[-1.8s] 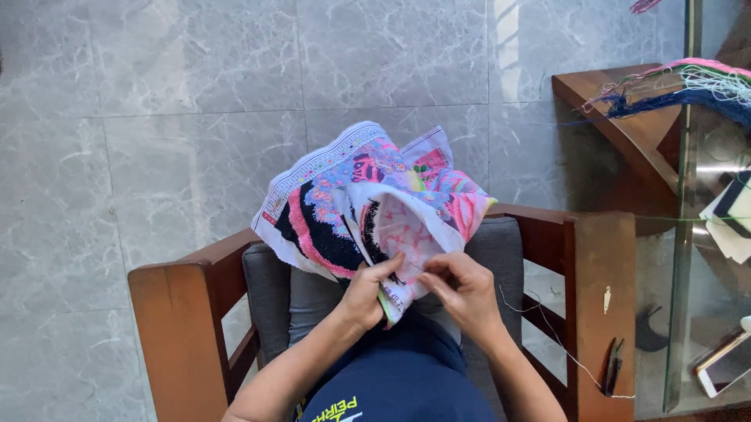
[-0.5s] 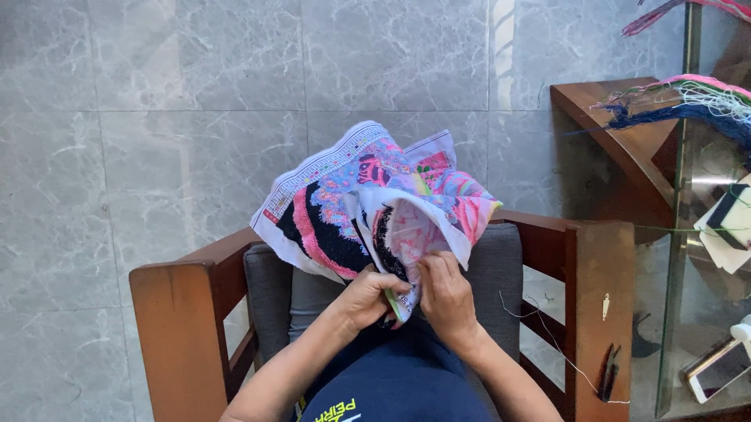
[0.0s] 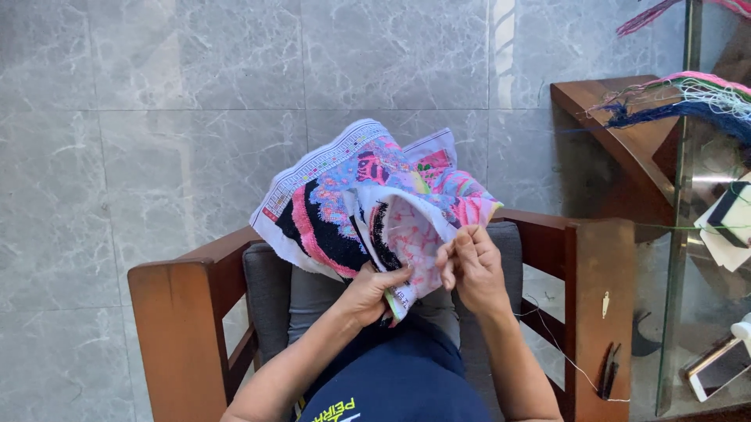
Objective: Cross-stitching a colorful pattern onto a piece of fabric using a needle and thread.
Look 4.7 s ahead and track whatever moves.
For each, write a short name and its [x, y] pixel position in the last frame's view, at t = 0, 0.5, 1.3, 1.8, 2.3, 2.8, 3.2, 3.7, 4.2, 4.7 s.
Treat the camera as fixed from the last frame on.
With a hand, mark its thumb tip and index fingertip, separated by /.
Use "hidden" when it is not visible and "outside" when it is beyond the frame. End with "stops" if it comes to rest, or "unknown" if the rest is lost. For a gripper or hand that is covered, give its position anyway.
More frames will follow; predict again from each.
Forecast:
sewing needle: [452, 243] [435, 258] [424, 260] [417, 258] [416, 259] [421, 261] [439, 259] [425, 262] [422, 269] [428, 268]
left hand: [417, 271]/[407, 264] [418, 267]/[406, 257] [423, 262]/[411, 251] [416, 245]/[410, 244] [411, 265]/[405, 254] [423, 270]/[413, 253] [424, 270]/[412, 253] [425, 272]/[410, 256] [426, 278]/[412, 259] [427, 277]/[411, 259]
right hand: [464, 232]/[457, 242] [451, 258]/[442, 257] [448, 265]/[429, 265] [435, 272]/[420, 262] [434, 266]/[421, 257] [439, 266]/[423, 259] [456, 257]/[446, 254] [445, 266]/[429, 263] stops

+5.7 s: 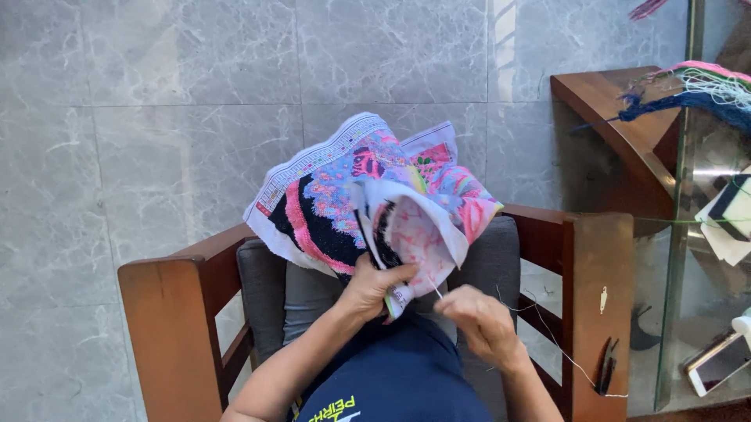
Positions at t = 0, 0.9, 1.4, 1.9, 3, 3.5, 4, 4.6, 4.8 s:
sewing needle: [437, 292] [436, 276] [422, 268] [420, 280] [418, 268] [425, 270] [427, 261] [427, 270] [434, 282]
right hand: [455, 314]/[447, 314] [449, 284]/[444, 277] [428, 271]/[424, 272] [427, 273]/[430, 264] [426, 270]/[422, 269] [433, 269]/[427, 274] [432, 268]/[428, 261] [431, 265]/[430, 272] [441, 282]/[442, 293]

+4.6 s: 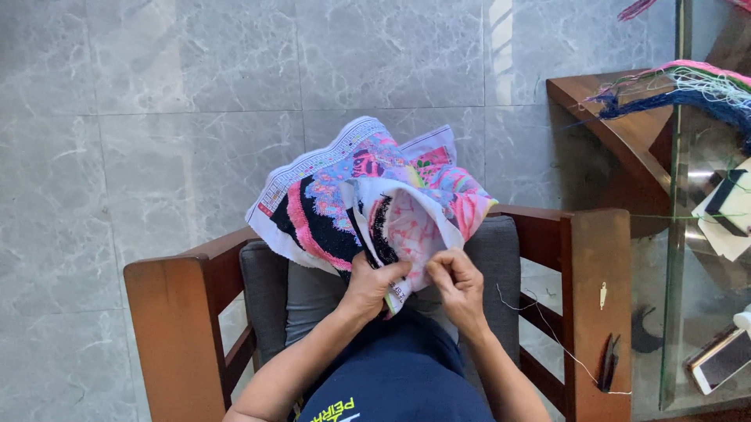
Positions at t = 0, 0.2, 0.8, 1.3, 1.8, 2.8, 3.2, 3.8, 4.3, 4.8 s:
colorful cross-stitch fabric: [371, 209] [375, 207] [384, 213] [396, 214] stops
sewing needle: [425, 266] [432, 277] [487, 298] [527, 313] [502, 335] [476, 323] [482, 326] [477, 322] [480, 318] [489, 332]
small pale needle threader: [603, 294] [603, 294] [603, 294] [603, 294] [603, 294] [576, 312] [505, 341] [498, 337] [489, 326] [513, 338]
left hand: [414, 266]/[403, 259] [416, 264]/[404, 256] [392, 271]/[357, 236] [492, 330]/[506, 325] [490, 339]/[496, 340] [473, 329]/[472, 327] [479, 329]/[479, 322] [477, 324]/[475, 321] [482, 322]/[480, 319] [482, 338]/[480, 330]
right hand: [429, 261]/[428, 268] [438, 277]/[440, 288] [656, 338]/[650, 334] [512, 336]/[521, 327] [499, 344]/[510, 347] [573, 313]/[573, 315] [501, 338]/[497, 338] [483, 337]/[493, 324] [476, 325]/[480, 320] [501, 332]/[500, 346]

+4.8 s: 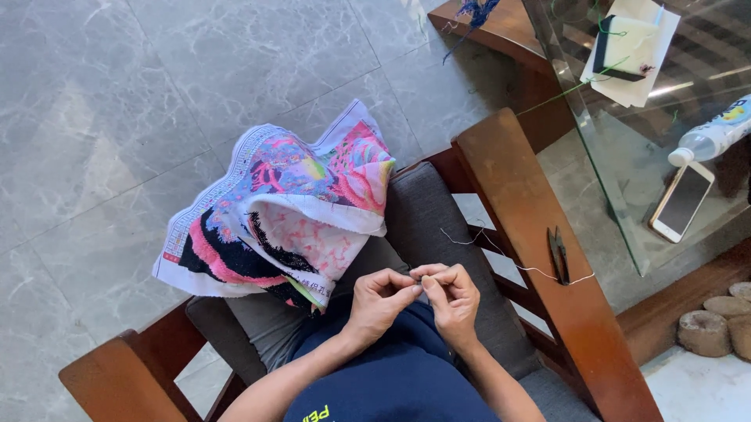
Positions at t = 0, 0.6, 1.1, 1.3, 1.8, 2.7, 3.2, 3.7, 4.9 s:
sewing needle: [419, 281] [420, 282] [417, 280] [417, 282] [467, 293] [509, 328] hidden hidden [517, 213]
small pale needle threader: [425, 279] [427, 281] [426, 281] [425, 282] [476, 293] [520, 327] hidden hidden [522, 205]
long white thread: [514, 261] [514, 261] [514, 261] [514, 261] [514, 261] [522, 269] [474, 273] [520, 241] [230, 249]
left hand: [420, 289]/[416, 282] [420, 289]/[416, 281] [420, 286]/[414, 288] [419, 286]/[414, 288] [439, 267]/[445, 256] [451, 251]/[447, 251] [402, 279]/[397, 285] [294, 191]/[285, 203] [227, 256]/[224, 247]
right hand: [423, 277]/[428, 290] [426, 280]/[430, 290] [426, 282]/[430, 287] [425, 283]/[427, 288] [468, 294]/[472, 303] [508, 328]/[513, 337] [562, 294]/[565, 306] outside [525, 199]/[534, 209]

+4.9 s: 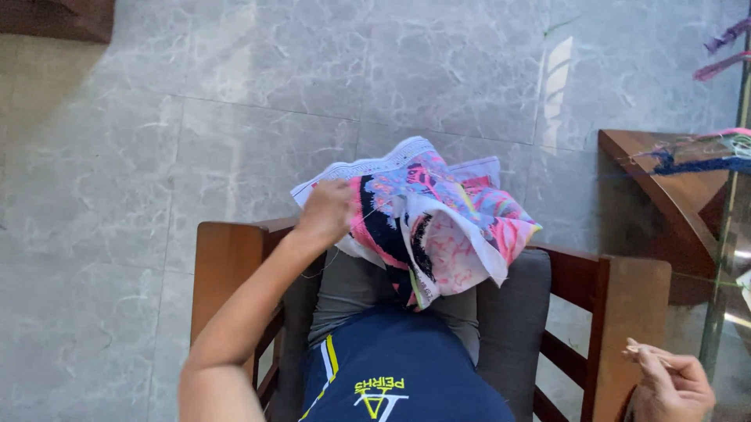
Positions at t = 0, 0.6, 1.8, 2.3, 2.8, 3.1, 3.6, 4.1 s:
sewing needle: [624, 352] [483, 287] [443, 277] [448, 277] [474, 279] [504, 276] [510, 276] [511, 284]
small pale needle threader: [634, 348] [492, 281] [454, 274] [458, 275] [487, 278] [515, 277] [526, 279] [530, 288]
long white thread: [373, 212] [394, 214] [442, 250] [439, 245] [458, 264] [499, 257] [509, 270] [517, 281]
left hand: [355, 213]/[355, 205] [361, 188]/[360, 192] [442, 291]/[463, 250] [440, 278]/[450, 268] [442, 274]/[463, 274] [498, 284]/[507, 255] [504, 277]/[508, 264] [506, 277]/[507, 278]
right hand: [640, 345]/[644, 359] [493, 289]/[499, 298] [450, 277]/[453, 279] [456, 280]/[460, 284] [487, 283]/[489, 287] [514, 285]/[516, 289] [519, 286]/[516, 293] [520, 289]/[516, 295]

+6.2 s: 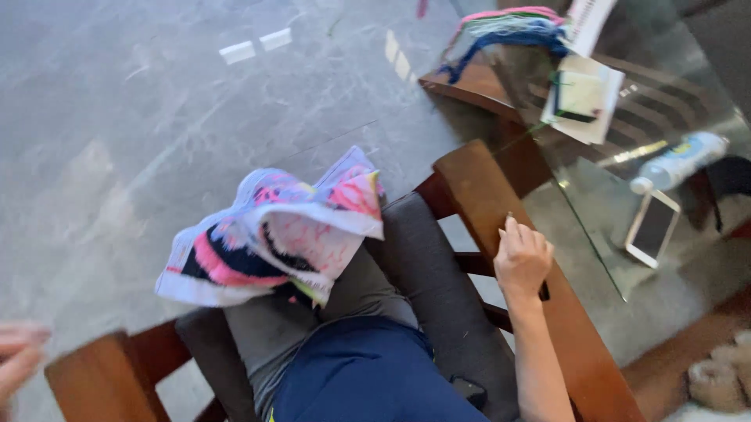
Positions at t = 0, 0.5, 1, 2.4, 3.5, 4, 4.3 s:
small pale needle threader: [510, 219] [502, 237] stops
long white thread: hidden [330, 345] [308, 316] outside [291, 236] [274, 175] [265, 173]
left hand: [58, 361]/[55, 349] [322, 359]/[319, 358] [276, 322]/[260, 323] outside [119, 384]/[125, 377] [73, 365]/[77, 362] outside
right hand: [505, 232]/[509, 220] [369, 349]/[353, 347] [365, 336]/[351, 327] outside unknown

